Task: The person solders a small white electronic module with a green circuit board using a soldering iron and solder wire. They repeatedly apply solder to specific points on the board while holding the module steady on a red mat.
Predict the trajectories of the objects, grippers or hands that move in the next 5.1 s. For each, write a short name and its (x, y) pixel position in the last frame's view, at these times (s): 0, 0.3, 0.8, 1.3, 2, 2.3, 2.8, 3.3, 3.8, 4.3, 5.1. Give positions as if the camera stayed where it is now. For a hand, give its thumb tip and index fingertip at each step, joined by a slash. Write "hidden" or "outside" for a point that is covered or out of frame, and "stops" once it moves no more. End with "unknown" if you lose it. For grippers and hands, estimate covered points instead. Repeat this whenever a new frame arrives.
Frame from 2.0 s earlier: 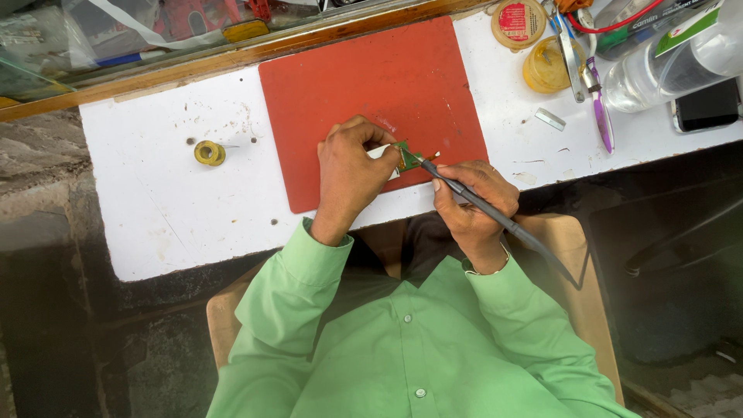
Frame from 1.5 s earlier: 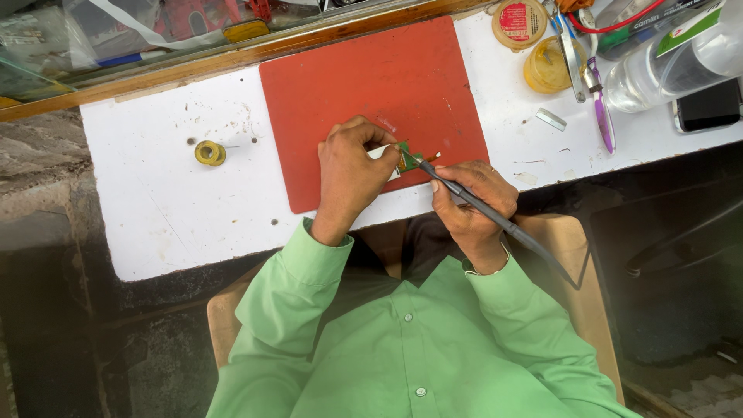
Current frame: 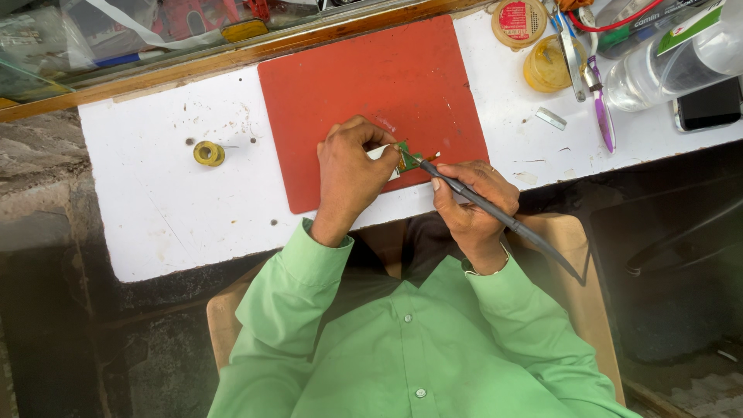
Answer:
white electronic module with green circuit board: (398, 163) (398, 162) (398, 163) (398, 163) (398, 163) (397, 163) (398, 163) (392, 156) (389, 149) (384, 129) (382, 122)
gray soldering iron: (474, 199) (474, 198) (473, 199) (471, 201) (470, 200) (470, 201) (474, 200) (491, 188) (499, 168) (496, 154) (489, 146)
left hand: (392, 149)/(389, 148) (393, 149)/(389, 147) (391, 149)/(387, 148) (391, 149)/(387, 149) (390, 149)/(387, 149) (391, 149)/(386, 149) (390, 149)/(387, 149) (391, 140)/(389, 131) (394, 171)/(382, 129) (387, 150)/(386, 108) (392, 135)/(386, 102)
right hand: (437, 175)/(444, 166) (439, 175)/(446, 166) (436, 177)/(443, 167) (433, 179)/(439, 168) (432, 180)/(439, 169) (432, 181)/(439, 169) (438, 177)/(444, 168) (451, 169)/(457, 159) (461, 159)/(469, 147) (458, 144)/(464, 135) (451, 137)/(455, 127)

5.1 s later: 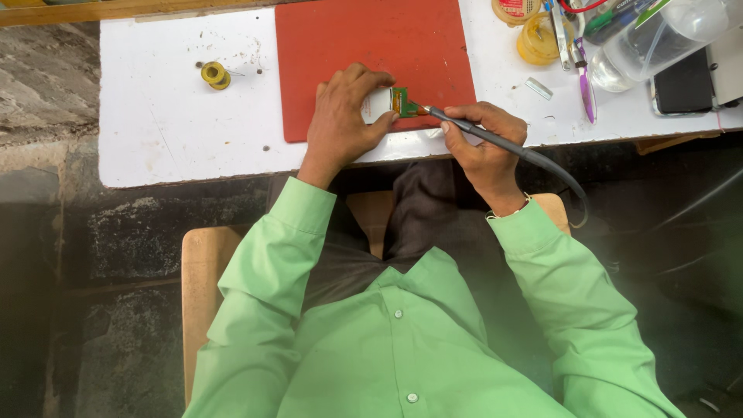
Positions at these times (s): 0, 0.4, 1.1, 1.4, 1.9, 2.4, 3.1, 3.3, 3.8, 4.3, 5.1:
white electronic module with green circuit board: (384, 103) (385, 103) (387, 103) (387, 103) (387, 103) (386, 102) (386, 103) (386, 102) (386, 103) (387, 102) (380, 120)
gray soldering iron: (482, 134) (478, 126) (477, 130) (477, 129) (478, 133) (478, 135) (477, 140) (480, 136) (474, 132) (486, 128) (505, 133)
left hand: (392, 118)/(390, 84) (393, 117)/(394, 83) (396, 117)/(397, 85) (396, 118)/(397, 85) (395, 117)/(396, 85) (396, 118)/(395, 86) (396, 118)/(394, 84) (396, 118)/(395, 84) (395, 118)/(396, 85) (396, 118)/(394, 83) (357, 143)/(356, 97)
right hand: (447, 121)/(452, 112) (444, 114)/(448, 102) (442, 116)/(446, 104) (442, 116)/(445, 106) (441, 119)/(444, 109) (442, 124)/(443, 114) (441, 128)/(444, 121) (443, 122)/(445, 113) (439, 118)/(443, 105) (452, 116)/(455, 107) (477, 125)/(480, 117)

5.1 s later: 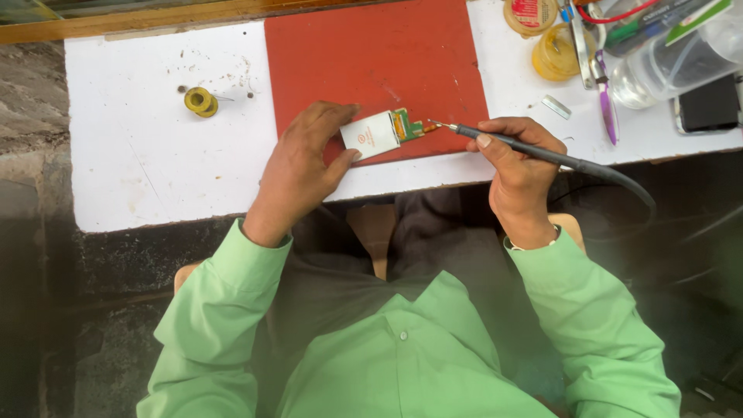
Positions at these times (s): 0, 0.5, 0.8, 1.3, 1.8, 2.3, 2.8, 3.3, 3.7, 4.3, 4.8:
white electronic module with green circuit board: (381, 132) (387, 135) (390, 135) (404, 134) (414, 137) stops
gray soldering iron: (513, 144) (502, 153) (500, 171) (512, 151) (501, 176) stops
left hand: (356, 158)/(354, 109) (399, 148)/(382, 121) (396, 135)/(385, 126) (409, 114)/(409, 110) (415, 124)/(416, 124) stops
right hand: (483, 136)/(486, 127) (471, 141)/(477, 131) (470, 156)/(477, 145) (482, 136)/(487, 126) (466, 156)/(472, 142) (459, 153)/(467, 137) stops

